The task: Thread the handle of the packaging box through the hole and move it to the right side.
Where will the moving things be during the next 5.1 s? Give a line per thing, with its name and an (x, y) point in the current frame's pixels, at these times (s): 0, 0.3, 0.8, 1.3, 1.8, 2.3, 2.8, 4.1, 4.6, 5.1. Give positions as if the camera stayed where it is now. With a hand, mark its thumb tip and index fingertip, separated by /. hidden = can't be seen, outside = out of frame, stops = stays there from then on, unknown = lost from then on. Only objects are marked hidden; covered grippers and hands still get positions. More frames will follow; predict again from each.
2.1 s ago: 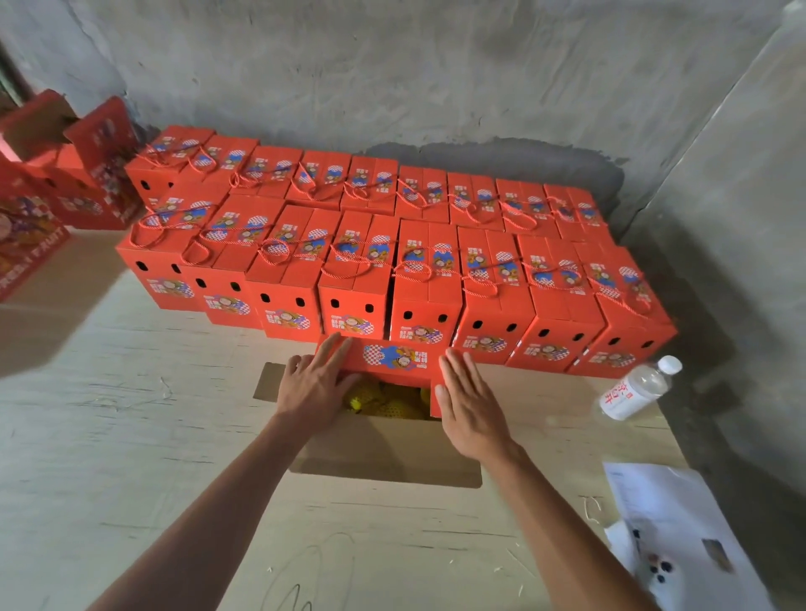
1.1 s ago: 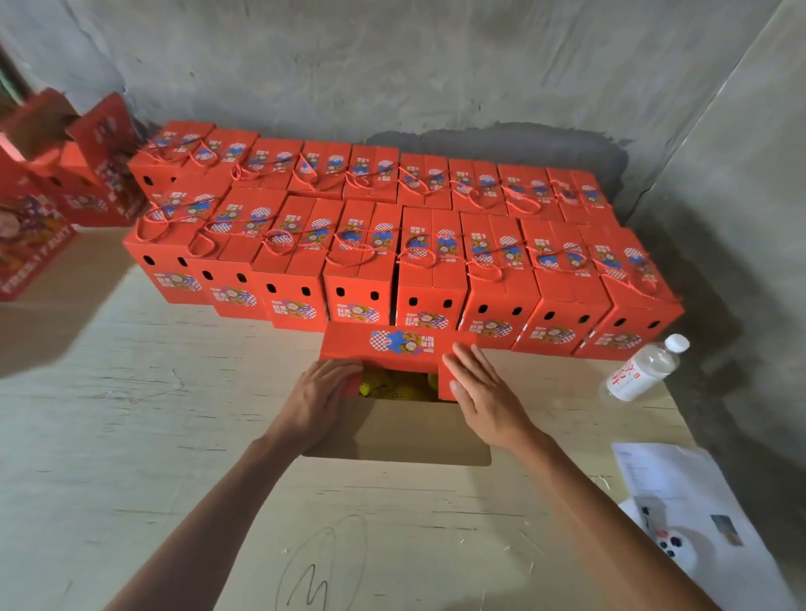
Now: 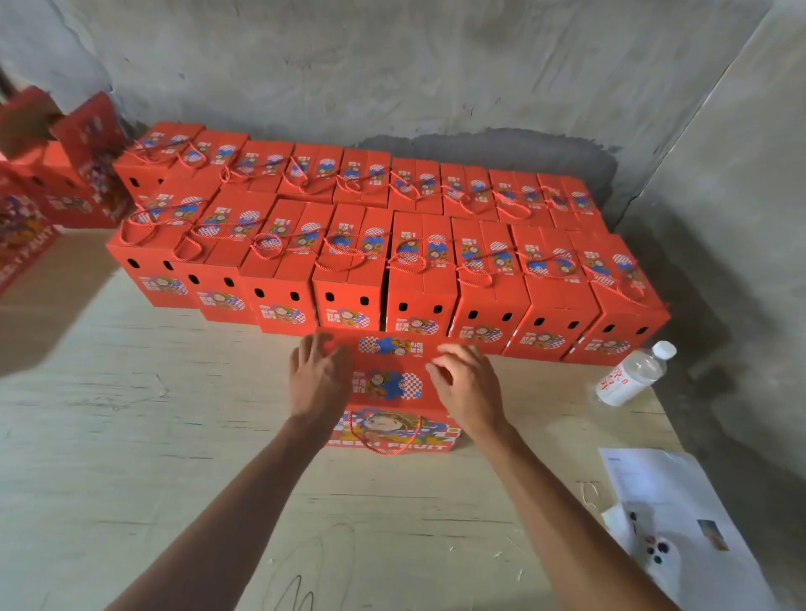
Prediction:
left hand: (350, 356)/(348, 349) (383, 363)/(382, 362) (382, 355)/(373, 363) (379, 346)/(373, 355) (390, 346)/(384, 330) (388, 353)/(382, 328) (382, 376)/(376, 378) (333, 349)/(331, 351) (318, 349)/(334, 347) (318, 334)/(330, 355)
right hand: (430, 368)/(439, 361) (426, 359)/(437, 369) (422, 356)/(433, 369) (421, 348)/(437, 365) (415, 343)/(418, 334) (427, 373)/(430, 363) (420, 376)/(431, 384) (361, 349)/(364, 365) (328, 354)/(334, 364) (328, 349)/(336, 359)

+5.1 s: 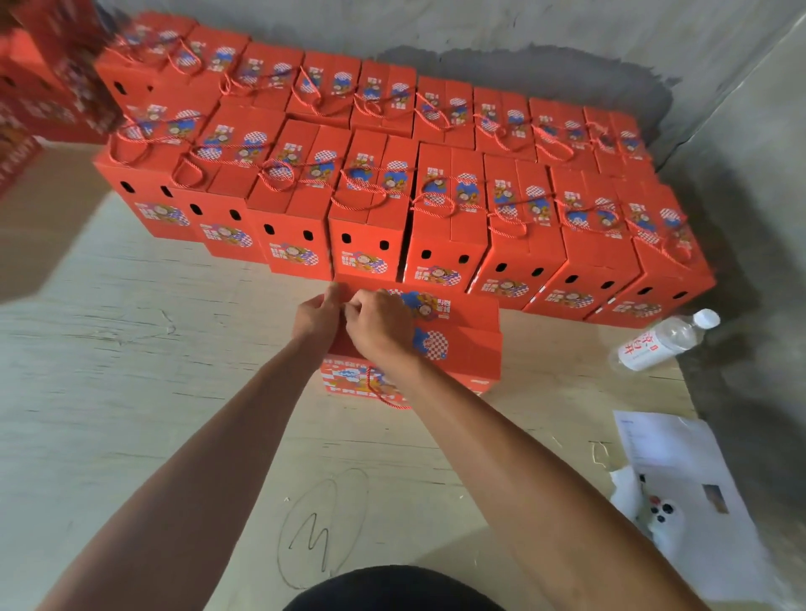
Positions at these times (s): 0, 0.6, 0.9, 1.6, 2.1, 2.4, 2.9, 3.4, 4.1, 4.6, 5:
red fruit gift box with rope handles: (413, 343) (410, 354) (414, 370) (413, 352) (410, 352) (411, 354) (411, 355) (411, 358) (405, 368) (371, 371) (370, 377)
left hand: (336, 281)/(348, 304) (382, 332)/(378, 291) (416, 363)/(449, 310) (411, 319)/(430, 299) (411, 326)/(435, 306) (416, 331)/(428, 300) (415, 322)/(408, 285) (391, 317)/(367, 317) (441, 327)/(381, 297) (414, 302)/(386, 270) (361, 304)/(362, 289)
right hand: (348, 298)/(356, 309) (403, 347)/(434, 339) (408, 376)/(433, 368) (441, 348)/(445, 335) (463, 342)/(475, 324) (471, 342)/(474, 327) (456, 330)/(488, 295) (460, 303)/(492, 304) (443, 318)/(430, 352) (414, 338)/(394, 333) (407, 346)/(404, 342)

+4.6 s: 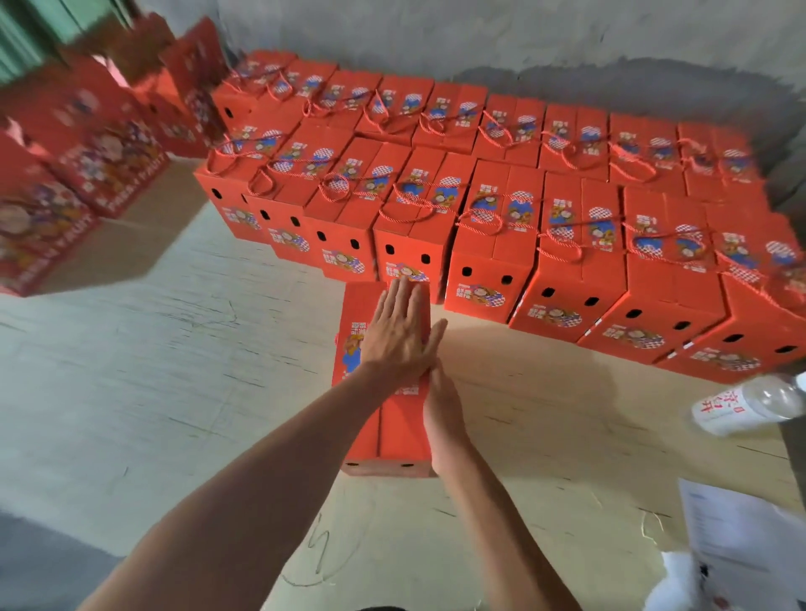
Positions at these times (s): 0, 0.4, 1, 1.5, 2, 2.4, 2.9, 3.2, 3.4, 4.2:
red fruit gift box with rope handles: (385, 380) (382, 384) (389, 378) (381, 383) (291, 425) (130, 436) (39, 280) (51, 212) (81, 190) (192, 154)
left hand: (438, 317)/(416, 282) (384, 313)/(388, 299) (349, 370)/(346, 359) (325, 332)/(319, 365) (215, 343)/(245, 357) (81, 374)/(92, 335) outside (26, 202)/outside (57, 176)/(31, 133) (166, 145)/(158, 143)
right hand: (432, 354)/(415, 346) (421, 361)/(420, 355) (324, 399)/(332, 404) (319, 384)/(328, 384) (247, 356)/(227, 388) (74, 298)/(51, 326) outside outside (38, 95)/(31, 110) (145, 94)/(162, 104)

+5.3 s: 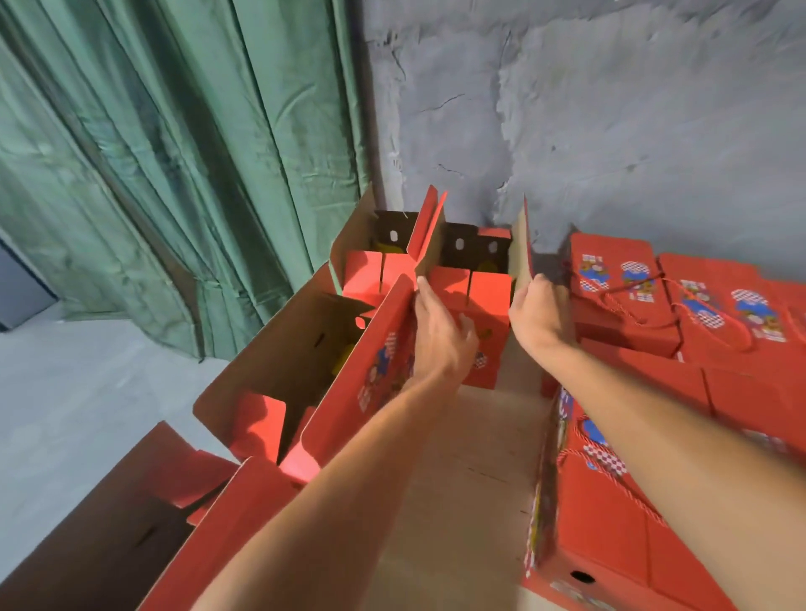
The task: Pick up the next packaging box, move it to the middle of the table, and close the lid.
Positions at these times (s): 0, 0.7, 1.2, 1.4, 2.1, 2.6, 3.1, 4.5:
red fruit gift box with rope handles: (474, 302) (516, 336) (514, 342) (515, 343) outside outside hidden hidden
left hand: (463, 316)/(418, 274) (465, 330)/(439, 308) (471, 317)/(458, 314) (473, 320)/(467, 341) outside unknown
right hand: (532, 286)/(534, 298) (608, 355)/(603, 358) (600, 364)/(601, 356) (590, 350)/(593, 354) outside unknown

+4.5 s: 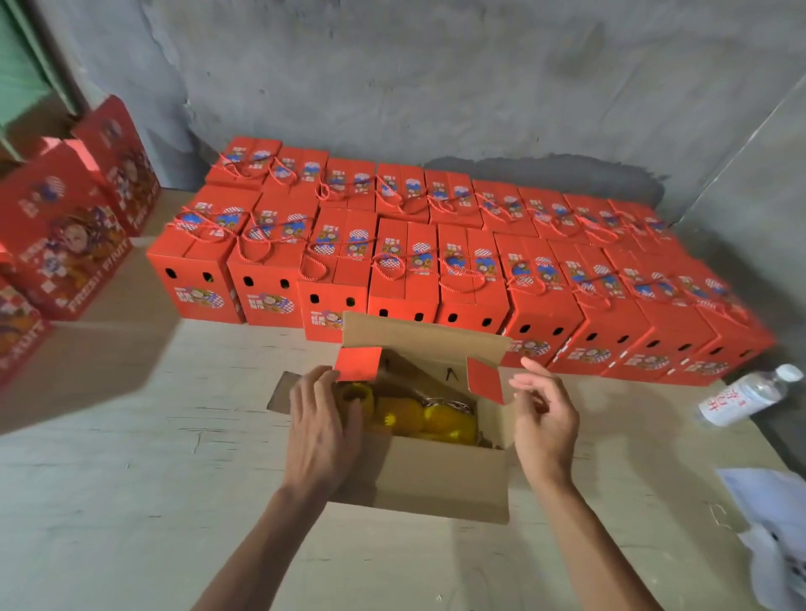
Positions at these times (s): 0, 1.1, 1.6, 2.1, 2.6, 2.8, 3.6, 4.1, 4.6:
red fruit gift box with rope handles: (416, 416) (422, 416) (419, 425) (422, 424) (427, 424) (424, 427) (419, 431) (425, 429) (428, 434)
left hand: (352, 400)/(339, 376) (358, 382)/(331, 341) (373, 396)/(346, 368) (391, 398)/(362, 381) (395, 396)/(352, 374) (384, 401)/(350, 370) (345, 382)/(332, 368) (374, 418)/(378, 407) (373, 416)/(380, 414)
right hand: (522, 395)/(515, 385) (481, 377)/(500, 358) (464, 389)/(500, 358) (459, 403)/(493, 371) (485, 363)/(529, 378) (486, 346)/(481, 362) (467, 380)/(460, 356) (493, 401)/(472, 374) (500, 442)/(490, 426)

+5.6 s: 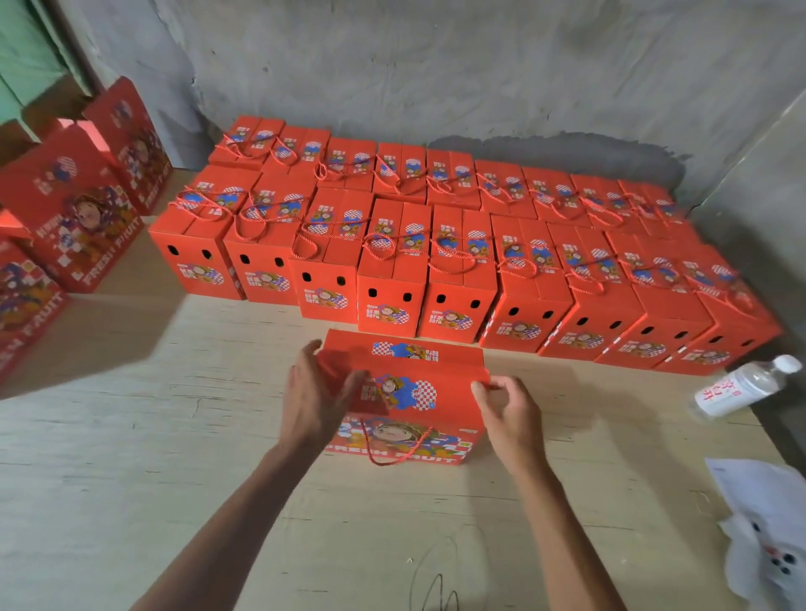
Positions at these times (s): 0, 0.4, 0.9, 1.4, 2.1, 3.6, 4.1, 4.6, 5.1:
red fruit gift box with rope handles: (403, 398) (402, 393) (396, 393) (396, 398) (393, 397) (398, 396) (330, 420) (317, 429) (297, 441)
left hand: (363, 372)/(329, 348) (384, 370)/(377, 364) (384, 371)/(380, 367) (383, 374)/(377, 379) (385, 365)/(381, 364) (397, 342)/(379, 349) (298, 377)/(286, 377) (284, 326)/(285, 320) (263, 311)/(276, 304)
right hand: (474, 384)/(481, 386) (454, 378)/(463, 365) (434, 364)/(443, 372) (438, 369)/(447, 384) (438, 358)/(442, 369) (432, 352)/(453, 337) (362, 393)/(370, 404) (348, 378)/(363, 386) (279, 339)/(268, 345)

